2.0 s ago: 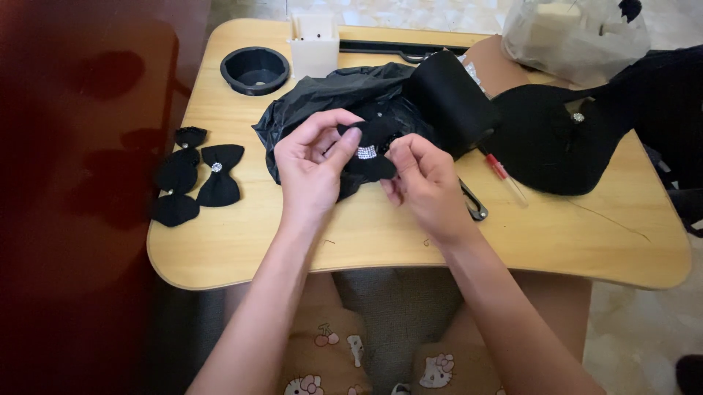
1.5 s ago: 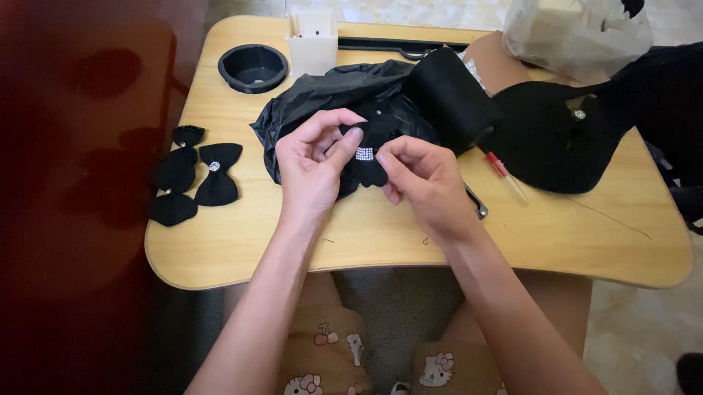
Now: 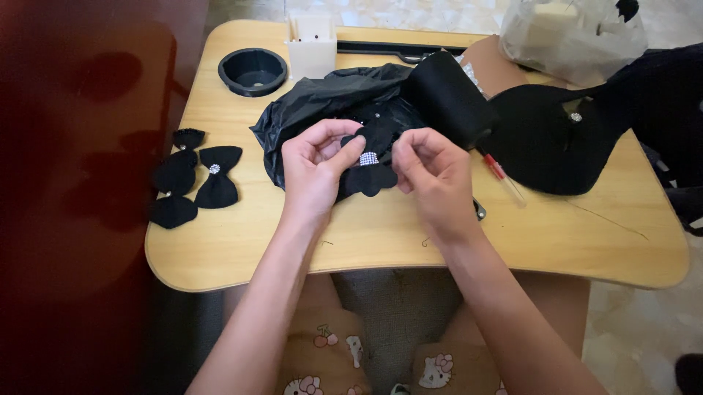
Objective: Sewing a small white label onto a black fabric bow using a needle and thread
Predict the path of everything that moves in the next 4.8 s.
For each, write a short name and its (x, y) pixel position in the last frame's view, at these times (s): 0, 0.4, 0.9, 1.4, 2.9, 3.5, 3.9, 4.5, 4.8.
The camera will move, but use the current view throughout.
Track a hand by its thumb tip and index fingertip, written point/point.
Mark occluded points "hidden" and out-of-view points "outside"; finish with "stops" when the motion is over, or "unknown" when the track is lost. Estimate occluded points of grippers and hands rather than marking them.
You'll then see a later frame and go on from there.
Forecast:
black bow with rhinestone band: (368, 159) (370, 159) (368, 157) (370, 159) (371, 164) (376, 168) (371, 164) (382, 174) (389, 167)
left hand: (363, 139)/(359, 128) (367, 141)/(363, 128) (366, 141)/(364, 127) (366, 143)/(364, 132) (366, 139)/(362, 124) (371, 147)/(370, 130) (364, 143)/(362, 129) (378, 149)/(365, 132) (361, 135)/(355, 126)
right hand: (394, 144)/(395, 155) (377, 154)/(379, 154) (382, 154)/(381, 154) (388, 154)/(381, 151) (385, 161)/(384, 161) (389, 164)/(384, 166) (410, 158)/(403, 155) (393, 141)/(387, 149) (405, 134)/(398, 148)

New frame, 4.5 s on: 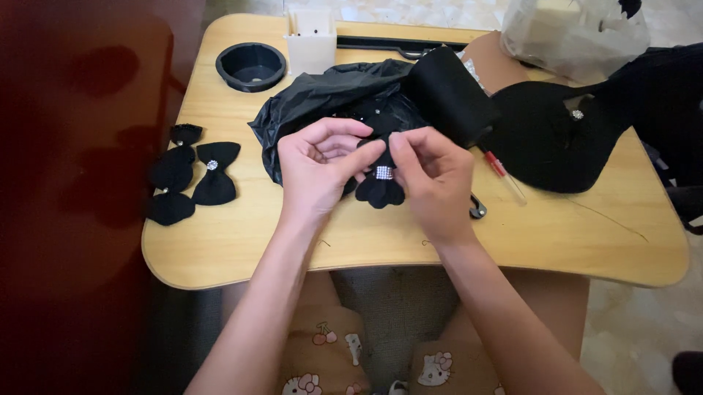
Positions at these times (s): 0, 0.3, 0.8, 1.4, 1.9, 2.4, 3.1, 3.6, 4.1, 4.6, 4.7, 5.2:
black bow with rhinestone band: (382, 172) (389, 165) (395, 153) (398, 140) (395, 140) (385, 168) (178, 140) (182, 166) stops
black bow with small gem: hidden hidden hidden hidden hidden (378, 115) (378, 115) (378, 115) (381, 123) (396, 92) (401, 85) (381, 106)
left hand: (378, 147)/(365, 130) (361, 133)/(355, 123) (365, 126)/(375, 126) (329, 108)/(355, 133) (370, 131)/(377, 136) (373, 159)/(376, 149) (154, 152)/(154, 147) (326, 147)/(350, 157) (323, 128)/(348, 94) (334, 105)/(345, 92) (349, 107)/(346, 90) (362, 111)/(360, 106)
right hand: (394, 139)/(387, 147) (406, 132)/(399, 146) (418, 126)/(409, 136) (429, 124)/(422, 129) (431, 128)/(426, 125) (396, 135)/(394, 130) (389, 147)/(388, 157) (383, 147)/(381, 154) (385, 142)/(368, 109) (418, 85)/(398, 77) (424, 84)/(411, 69) (398, 106)/(390, 96)

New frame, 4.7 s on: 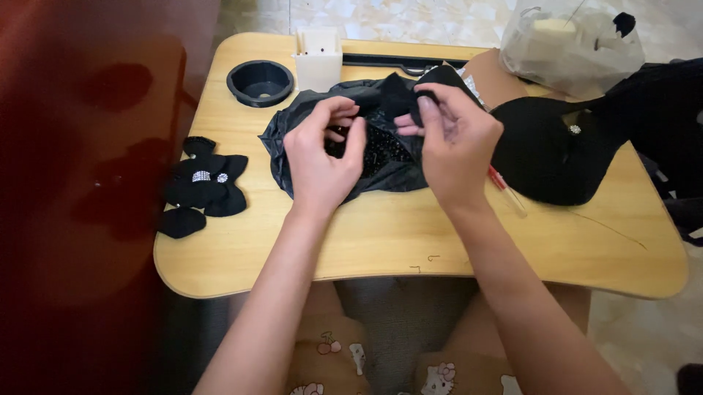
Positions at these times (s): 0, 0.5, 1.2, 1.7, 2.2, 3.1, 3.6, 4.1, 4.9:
black bow with small gem: (408, 101) (388, 120) (365, 111) (354, 107) (371, 120) (364, 136) (368, 144) (367, 146) (363, 147)
black-handled thread snips: (480, 212) (480, 212) (480, 212) (480, 212) (480, 212) (480, 212) (463, 194) (467, 157) (374, 130)
left hand: (357, 121)/(355, 106) (370, 125)/(368, 120) (341, 110)/(346, 106) (319, 103)/(327, 93) (340, 109)/(349, 106) (359, 122)/(369, 130) (357, 125)/(367, 118) (365, 129)/(372, 127) (368, 142)/(374, 142)
right hand: (429, 100)/(416, 86) (404, 120)/(396, 110) (365, 142)/(383, 113) (387, 135)/(388, 125) (386, 124)/(384, 120) (367, 152)/(367, 153) (454, 199)/(473, 192) (484, 167)/(472, 158) (384, 141)/(396, 137)

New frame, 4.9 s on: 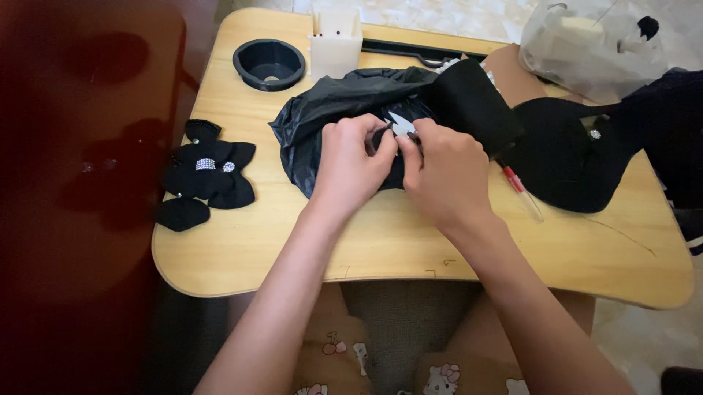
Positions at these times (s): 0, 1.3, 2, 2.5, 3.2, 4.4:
black-handled thread snips: (405, 128) hidden (456, 150) (412, 138) (401, 137) hidden
left hand: (388, 139)/(394, 139) (391, 123)/(389, 139) (383, 133)/(388, 126) (383, 132)/(387, 130) (384, 137)/(390, 141) (387, 131)/(397, 120)
right hand: (404, 139)/(414, 135) (398, 121)/(395, 134) (468, 165)/(465, 165) (404, 147)/(412, 143) (402, 148)/(415, 154) (412, 146)/(417, 125)

